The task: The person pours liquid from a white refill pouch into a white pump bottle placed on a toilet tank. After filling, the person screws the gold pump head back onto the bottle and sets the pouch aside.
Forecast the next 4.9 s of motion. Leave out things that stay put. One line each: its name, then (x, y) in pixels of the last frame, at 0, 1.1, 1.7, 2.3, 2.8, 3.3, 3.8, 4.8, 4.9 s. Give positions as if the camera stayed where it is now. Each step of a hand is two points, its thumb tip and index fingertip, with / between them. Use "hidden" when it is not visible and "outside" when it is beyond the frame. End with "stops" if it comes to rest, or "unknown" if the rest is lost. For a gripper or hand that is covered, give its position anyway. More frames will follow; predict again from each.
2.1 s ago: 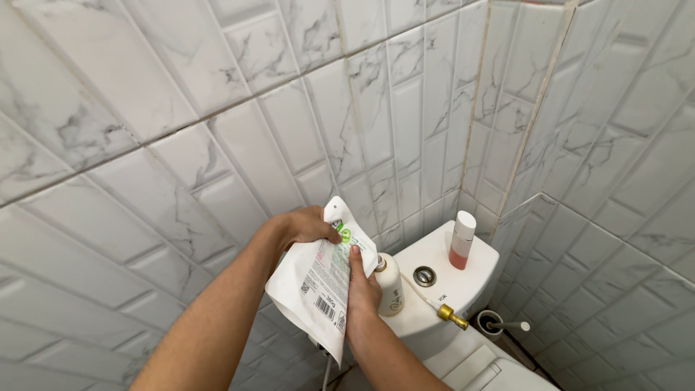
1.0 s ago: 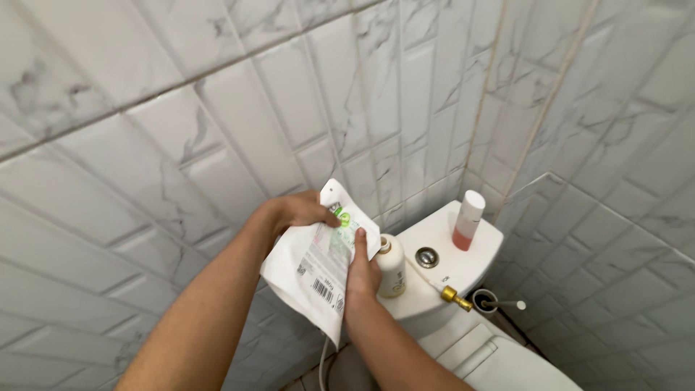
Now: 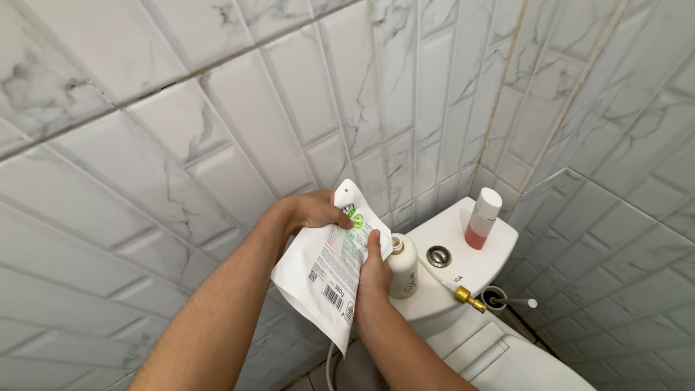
white refill pouch: (330, 265) (336, 260) (351, 265) (359, 270) (354, 275) (355, 274) (355, 276) (350, 289) (350, 288)
left hand: (349, 227)/(346, 226) (353, 223)/(350, 220) (352, 228)/(352, 223) (349, 236)/(349, 229) (344, 238)/(344, 235) (350, 238)/(351, 237) (355, 222)/(343, 227) (346, 244)/(352, 244) (349, 241)/(356, 242)
right hand: (378, 231)/(358, 236) (387, 234)/(367, 242) (386, 236)/(364, 242) (384, 240)/(371, 252) (362, 244)/(355, 248) (374, 241)/(359, 251) (376, 235)/(360, 247) (365, 236)/(352, 250) (366, 235)/(353, 248)

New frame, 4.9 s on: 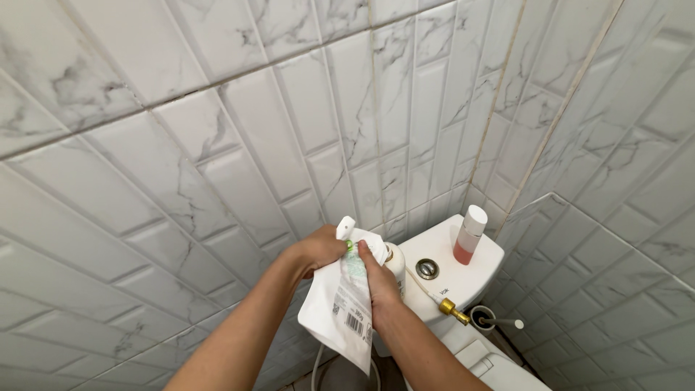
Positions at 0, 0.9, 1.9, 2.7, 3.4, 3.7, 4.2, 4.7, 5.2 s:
white refill pouch: (344, 293) (351, 293) (358, 291) (379, 288) (425, 305) (438, 277) (467, 265) (449, 257) (443, 257)
left hand: (346, 248)/(352, 250) (345, 248)/(349, 254) (351, 248)/(358, 248) (352, 247)/(353, 245) (381, 272)/(381, 274) (390, 259)/(394, 268) (410, 250)/(426, 260) (395, 257)/(411, 254) (395, 258)/(414, 251)
right hand: (362, 243)/(349, 256) (370, 244)/(351, 259) (378, 244)/(357, 252) (383, 259)/(378, 272) (394, 273)/(405, 273) (399, 254)/(412, 266) (406, 243)/(414, 243) (397, 248)/(414, 248) (392, 249)/(408, 247)

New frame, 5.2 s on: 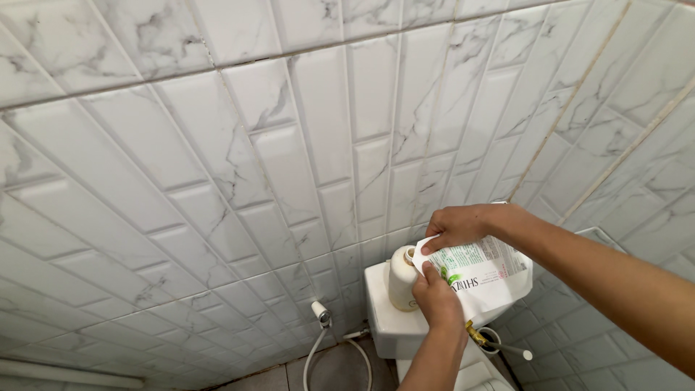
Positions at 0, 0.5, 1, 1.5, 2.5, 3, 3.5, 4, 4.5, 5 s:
white refill pouch: (476, 272) (475, 271) (479, 271) (476, 266) (455, 131) (500, 90) (604, 8) outside outside (638, 7)
left hand: (424, 263)/(444, 260) (421, 259)/(445, 268) (416, 257)/(434, 264) (409, 252)/(449, 262) (423, 143)/(430, 151) (540, 189)/(513, 115) (613, 187)/(612, 2) (676, 172)/outside (642, 115)/outside (619, 148)/(581, 14)
right hand: (424, 253)/(439, 255) (422, 256)/(437, 255) (421, 259)/(438, 250) (438, 222)/(442, 229) (508, 204)/(478, 181) (564, 141)/(531, 144) (662, 174)/(588, 78) outside/(623, 67) outside/(609, 65) outside/(631, 50)

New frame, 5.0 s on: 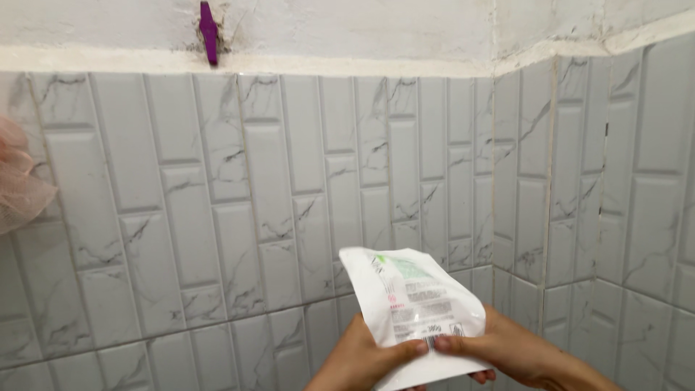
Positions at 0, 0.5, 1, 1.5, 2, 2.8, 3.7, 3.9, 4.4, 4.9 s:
white refill pouch: (415, 311) (414, 353) outside outside outside outside outside outside outside outside
left hand: (416, 350)/(409, 310) (408, 369)/(415, 363) outside outside outside outside outside outside outside outside
right hand: (433, 341)/(431, 319) (438, 350)/(430, 370) outside outside outside outside outside outside outside outside

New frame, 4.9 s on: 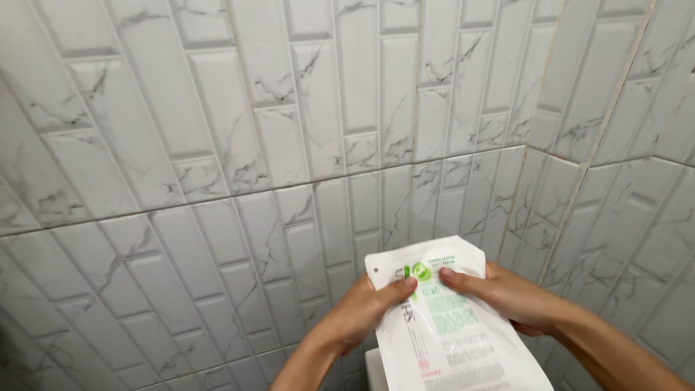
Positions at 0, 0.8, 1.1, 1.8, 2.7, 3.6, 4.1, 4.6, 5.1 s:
white refill pouch: (450, 324) (475, 341) (478, 346) outside (457, 368) (450, 356) (454, 360) (448, 360) (445, 361)
left hand: (413, 281)/(418, 275) (401, 331)/(405, 336) (411, 315)/(404, 346) (408, 380)/outside (423, 356)/(432, 360) (420, 348)/(430, 348) (423, 351)/(433, 353) (420, 345)/(429, 345) (418, 346)/(430, 346)
right hand: (439, 270)/(430, 275) (435, 295)/(424, 296) (429, 306)/(432, 305) (429, 358)/(433, 369) (422, 348)/(428, 344) (419, 340)/(427, 335) (429, 342)/(433, 338) (425, 342)/(430, 338) (421, 340)/(427, 336)

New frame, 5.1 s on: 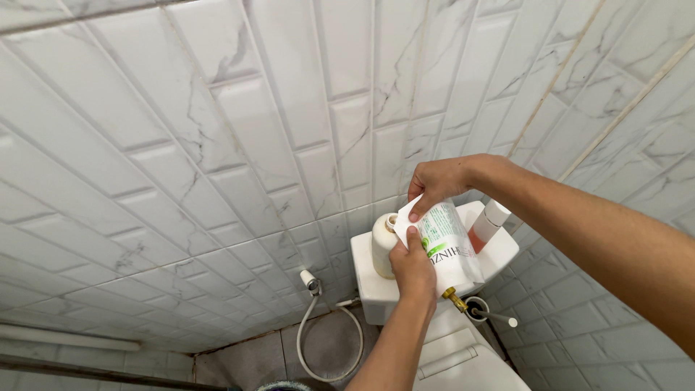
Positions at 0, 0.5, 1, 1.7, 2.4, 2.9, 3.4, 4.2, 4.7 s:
white refill pouch: (443, 243) (456, 238) (466, 231) (457, 225) (458, 229) (480, 245) (459, 228) (577, 225) (617, 337)
left hand: (411, 228)/(425, 226) (410, 227)/(426, 224) (409, 220)/(429, 215) (412, 216)/(435, 211) (408, 218)/(435, 219) (416, 227)/(431, 233) (445, 207)/(438, 200) (528, 255)/(516, 241) (563, 328)/(548, 308)
right hand: (416, 223)/(422, 216) (409, 218)/(411, 218) (410, 215)/(408, 215) (402, 213)/(401, 212) (403, 218)/(407, 210) (416, 221)/(428, 211) (470, 171)/(459, 187) (666, 199)/(605, 192) (693, 336)/(647, 320)

